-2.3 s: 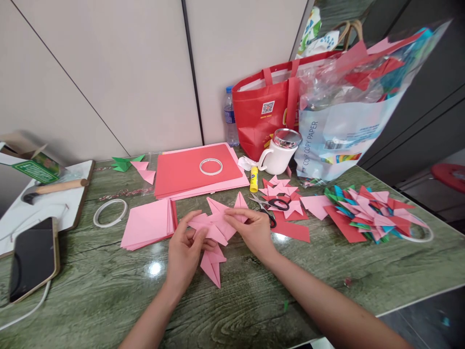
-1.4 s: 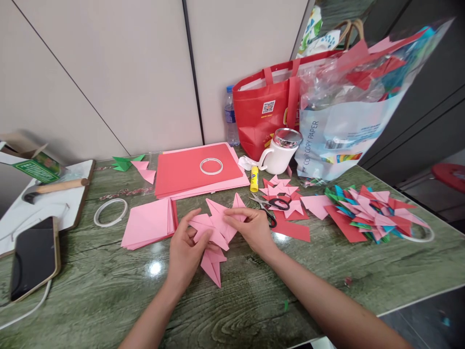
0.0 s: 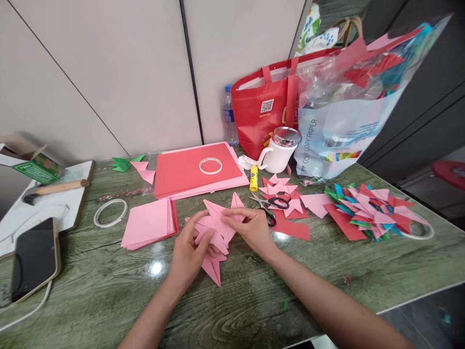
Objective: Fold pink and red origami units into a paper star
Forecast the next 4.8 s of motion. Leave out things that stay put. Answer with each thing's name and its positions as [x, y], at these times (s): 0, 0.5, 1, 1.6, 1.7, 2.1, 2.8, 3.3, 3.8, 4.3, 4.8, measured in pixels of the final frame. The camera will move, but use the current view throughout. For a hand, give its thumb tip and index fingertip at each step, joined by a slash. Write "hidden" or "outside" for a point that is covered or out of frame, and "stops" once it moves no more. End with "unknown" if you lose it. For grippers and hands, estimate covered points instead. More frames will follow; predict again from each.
left hand: [214, 231]/[208, 213] [211, 227]/[186, 204] [210, 225]/[194, 207] [208, 226]/[194, 208] [208, 225]/[194, 208] [209, 227]/[195, 207] [209, 226]/[209, 223] [205, 224]/[203, 224] [208, 224]/[207, 222] [206, 224]/[205, 223] [210, 226]/[208, 225]

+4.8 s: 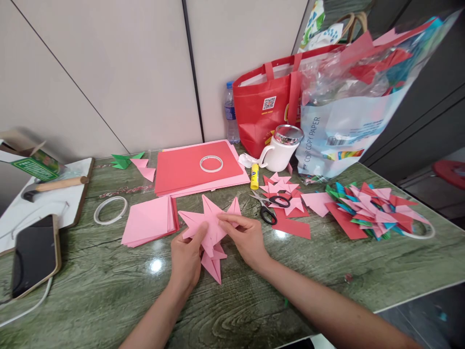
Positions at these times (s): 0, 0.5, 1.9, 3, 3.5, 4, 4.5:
left hand: [210, 224]/[209, 222] [213, 224]/[213, 225] [202, 218]/[198, 214] [203, 209]/[196, 204] [205, 208]/[199, 211] [204, 208]/[202, 211] [210, 209]/[206, 211]

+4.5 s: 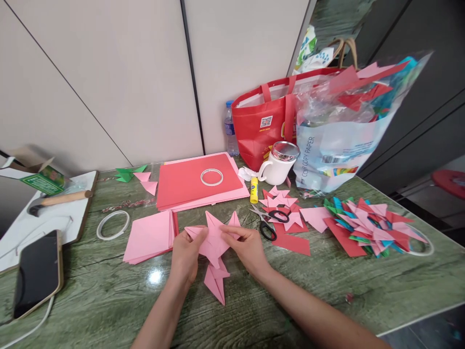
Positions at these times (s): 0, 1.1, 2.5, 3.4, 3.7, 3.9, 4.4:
partly assembled pink origami star: [214, 238] [216, 232] [219, 231] stops
right hand: [222, 234]/[219, 228] [223, 230]/[219, 224] [221, 232]/[219, 224] [228, 235]/[224, 226] [228, 234]/[224, 227] [228, 235]/[224, 227] [233, 242]/[223, 240]

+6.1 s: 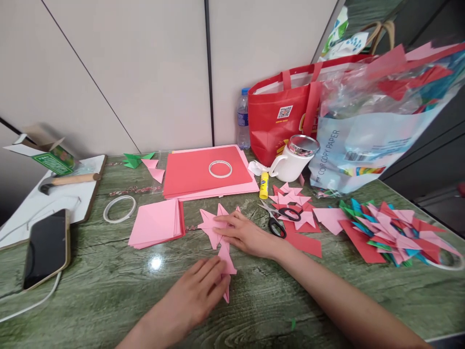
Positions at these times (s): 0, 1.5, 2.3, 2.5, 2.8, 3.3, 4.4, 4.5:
folded pink origami unit: [226, 266] [197, 250] [203, 240] [200, 239] [205, 241] [190, 239] [192, 235] [192, 235]
stack of pink and red paper squares: [157, 222] [157, 222] [157, 222] [157, 222] [157, 222] [149, 221] [142, 222] [142, 222]
left hand: [209, 292]/[232, 281] [188, 247]/[190, 245] [186, 255]/[201, 242] [180, 252]/[195, 238] [185, 254]/[200, 238] [171, 241]/[187, 232] [178, 242]/[189, 234] [178, 242]/[189, 234]

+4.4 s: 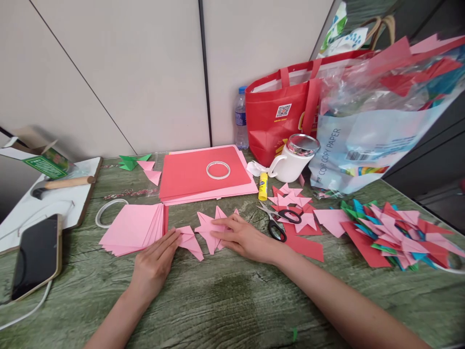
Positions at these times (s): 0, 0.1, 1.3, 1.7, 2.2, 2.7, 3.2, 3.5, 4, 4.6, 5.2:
folded pink origami unit: [188, 240] [189, 240] [193, 239] [195, 239] [198, 240] [199, 239] [201, 241] stops
left hand: [174, 248]/[185, 239] [174, 248]/[186, 239] [174, 250]/[190, 238] [177, 250]/[193, 238] [184, 250]/[197, 239] [186, 248]/[196, 237] [194, 252]/[199, 240] [199, 253]/[202, 239] [199, 255]/[205, 242] [194, 256]/[207, 242] [191, 259]/[208, 239]

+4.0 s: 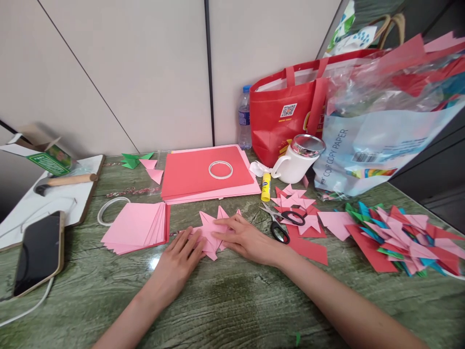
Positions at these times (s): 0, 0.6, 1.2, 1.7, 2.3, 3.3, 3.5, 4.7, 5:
left hand: [200, 255]/[207, 242] [196, 256]/[209, 242] [193, 258]/[210, 239] [193, 256]/[209, 239] [213, 253]/[212, 241] [229, 282]/[225, 239] [229, 284]/[226, 238] [222, 256]/[230, 237] [209, 251]/[232, 239]
right hand: [224, 245]/[212, 237] [225, 245]/[212, 238] [224, 245]/[212, 239] [224, 245]/[212, 237] [224, 244]/[212, 236] [223, 253]/[219, 202] [224, 258]/[220, 202] [247, 246]/[228, 238] [239, 249]/[224, 233]

